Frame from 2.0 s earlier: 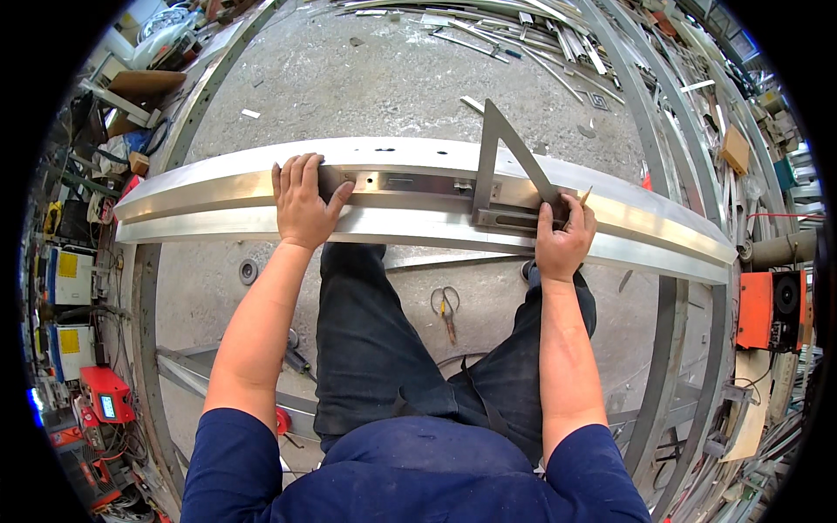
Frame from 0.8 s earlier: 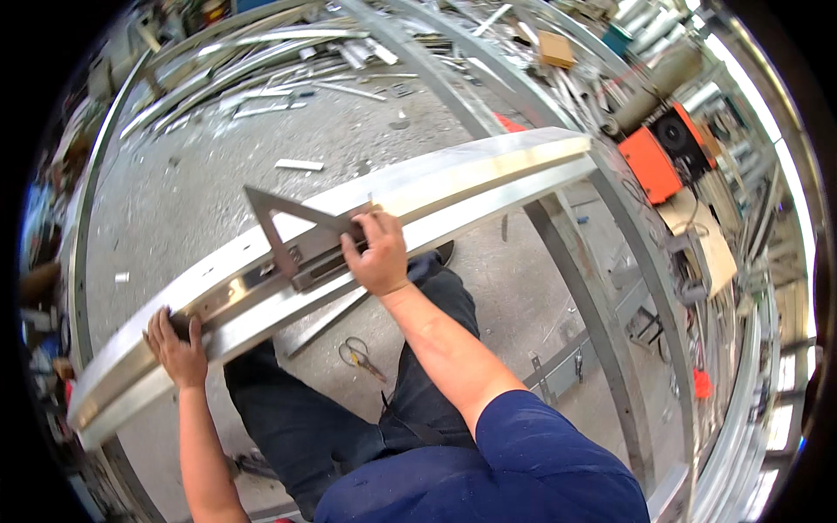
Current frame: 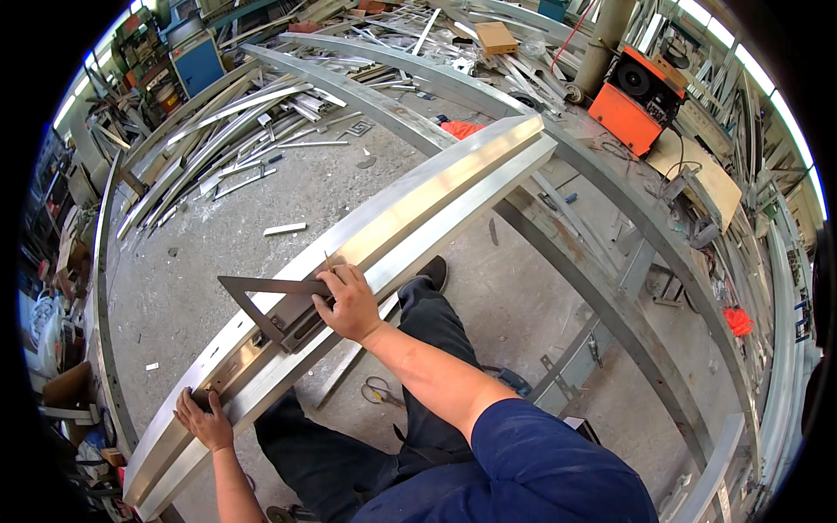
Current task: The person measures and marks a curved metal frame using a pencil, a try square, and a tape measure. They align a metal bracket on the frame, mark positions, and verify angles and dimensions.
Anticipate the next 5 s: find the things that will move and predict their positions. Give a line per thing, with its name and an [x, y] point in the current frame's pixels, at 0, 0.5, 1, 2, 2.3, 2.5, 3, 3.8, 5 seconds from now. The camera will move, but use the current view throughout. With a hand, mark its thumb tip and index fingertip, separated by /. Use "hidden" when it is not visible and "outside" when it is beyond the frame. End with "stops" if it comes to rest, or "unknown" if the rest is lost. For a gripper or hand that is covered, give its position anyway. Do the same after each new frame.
metal triangular try square: [277, 307] [278, 307] [278, 307] [278, 306] [281, 303] [280, 302] [290, 298] stops

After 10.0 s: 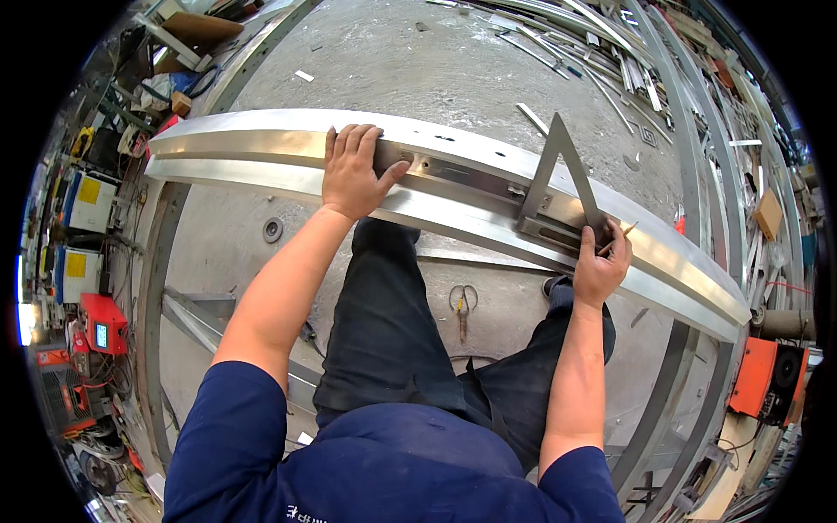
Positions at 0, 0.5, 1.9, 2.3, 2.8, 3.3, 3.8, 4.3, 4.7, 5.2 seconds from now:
metal triangular try square: [560, 192] [564, 197] [406, 134] [419, 142] [426, 141] [428, 139] [433, 141] [435, 141] [427, 143] [478, 155]
short wooden pencil: [625, 233] [626, 222] [597, 321] stops
left hand: [406, 163]/[378, 130] [409, 165]/[380, 129] [417, 92]/[391, 111] [443, 107]/[408, 122] [445, 108]/[417, 115] [451, 110]/[416, 120] [453, 109]/[419, 119] [455, 111]/[423, 118] [447, 108]/[419, 114] [500, 126]/[461, 130]
right hand: [587, 229]/[607, 220] [595, 229]/[607, 222] [566, 332]/[583, 320] stops

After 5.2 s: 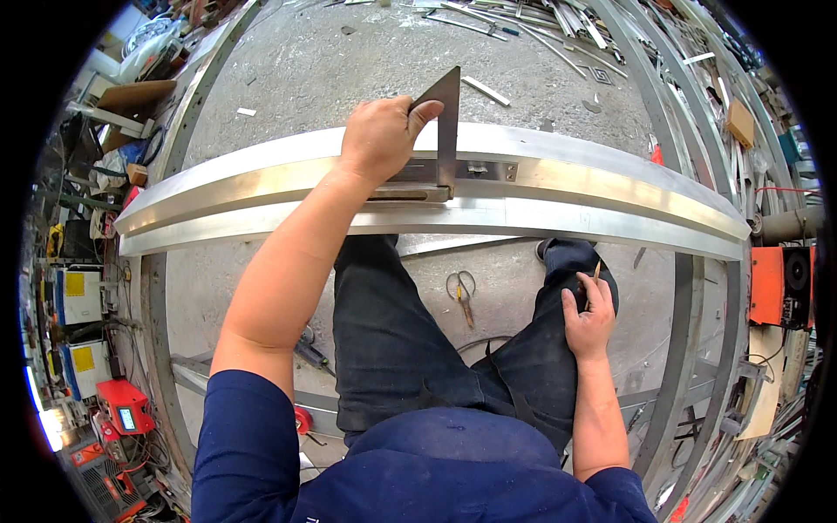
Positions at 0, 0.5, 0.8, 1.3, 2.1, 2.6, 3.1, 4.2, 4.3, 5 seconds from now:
metal triangular try square: [428, 144] [433, 143] [438, 142] [438, 142] [436, 143] [390, 149] [407, 258] [663, 416] [659, 413] hidden
short wooden pencil: [596, 272] [599, 271] [598, 272] [600, 273] [600, 272] [591, 271] [585, 291] hidden hidden hidden
left hand: [441, 108]/[404, 124] [450, 107]/[412, 126] [453, 107]/[413, 124] [455, 107]/[414, 123] [453, 107]/[413, 125] [412, 113]/[406, 115] [454, 241]/[433, 258] [460, 311]/[456, 291] [386, 309]/[367, 291] [311, 401]/[284, 404]
right hand: [567, 291]/[579, 276] [567, 292]/[580, 276] [568, 292]/[581, 276] [569, 292]/[581, 276] [568, 292]/[581, 275] [562, 295]/[576, 278] [552, 324]/[565, 302] [677, 441]/[673, 448] [664, 424]/[659, 430] [729, 348]/[740, 346]

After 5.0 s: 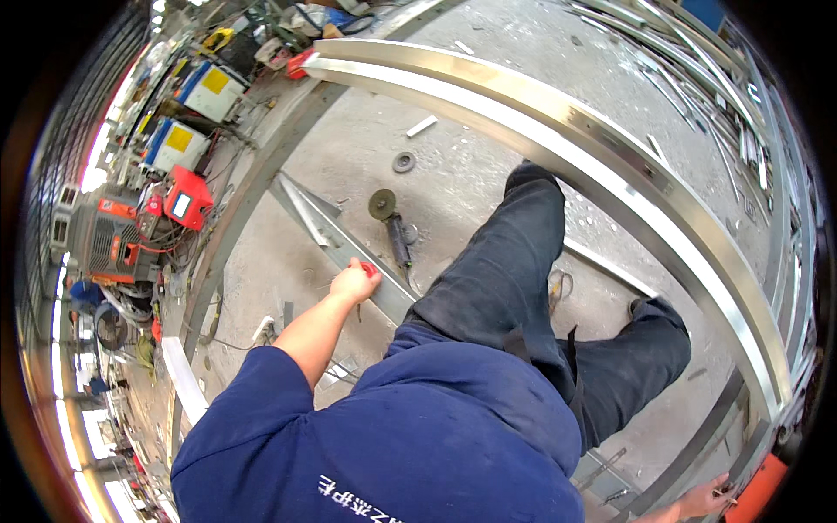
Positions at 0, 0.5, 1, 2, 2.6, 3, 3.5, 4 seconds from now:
red tape measure: [366, 271] [352, 160] [540, 187] hidden hidden hidden hidden hidden
left hand: [382, 276]/[353, 264] [386, 136]/[409, 127] [501, 208]/[507, 185] [758, 383]/[745, 343] [782, 417]/[757, 408] [762, 453]/[758, 446] [775, 428]/[773, 424] [733, 435]/[731, 425]
right hand: [727, 480]/[734, 487] [682, 404]/[709, 409] [656, 352]/[660, 346] [740, 391]/[731, 373] [779, 416]/[766, 419] [761, 458]/[753, 447] [760, 470]/[757, 469] [779, 431]/[776, 429]

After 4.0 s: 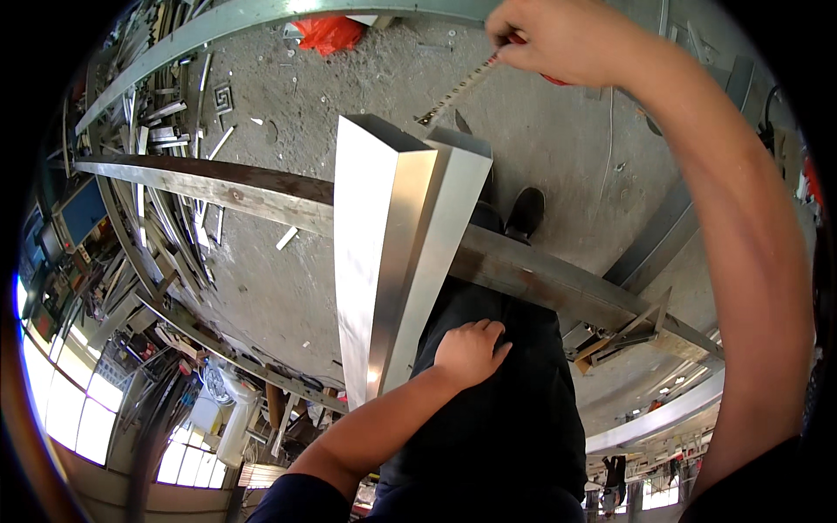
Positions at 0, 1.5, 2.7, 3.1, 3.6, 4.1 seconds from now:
red tape measure: [539, 59] [428, 97] [422, 107] [426, 106] [426, 108] [609, 124]
right hand: [519, 57]/[517, 48] [459, 55]/[453, 49] [454, 55]/[449, 49] [456, 48]/[456, 44] [460, 49]/[458, 44] [583, 82]/[594, 80]

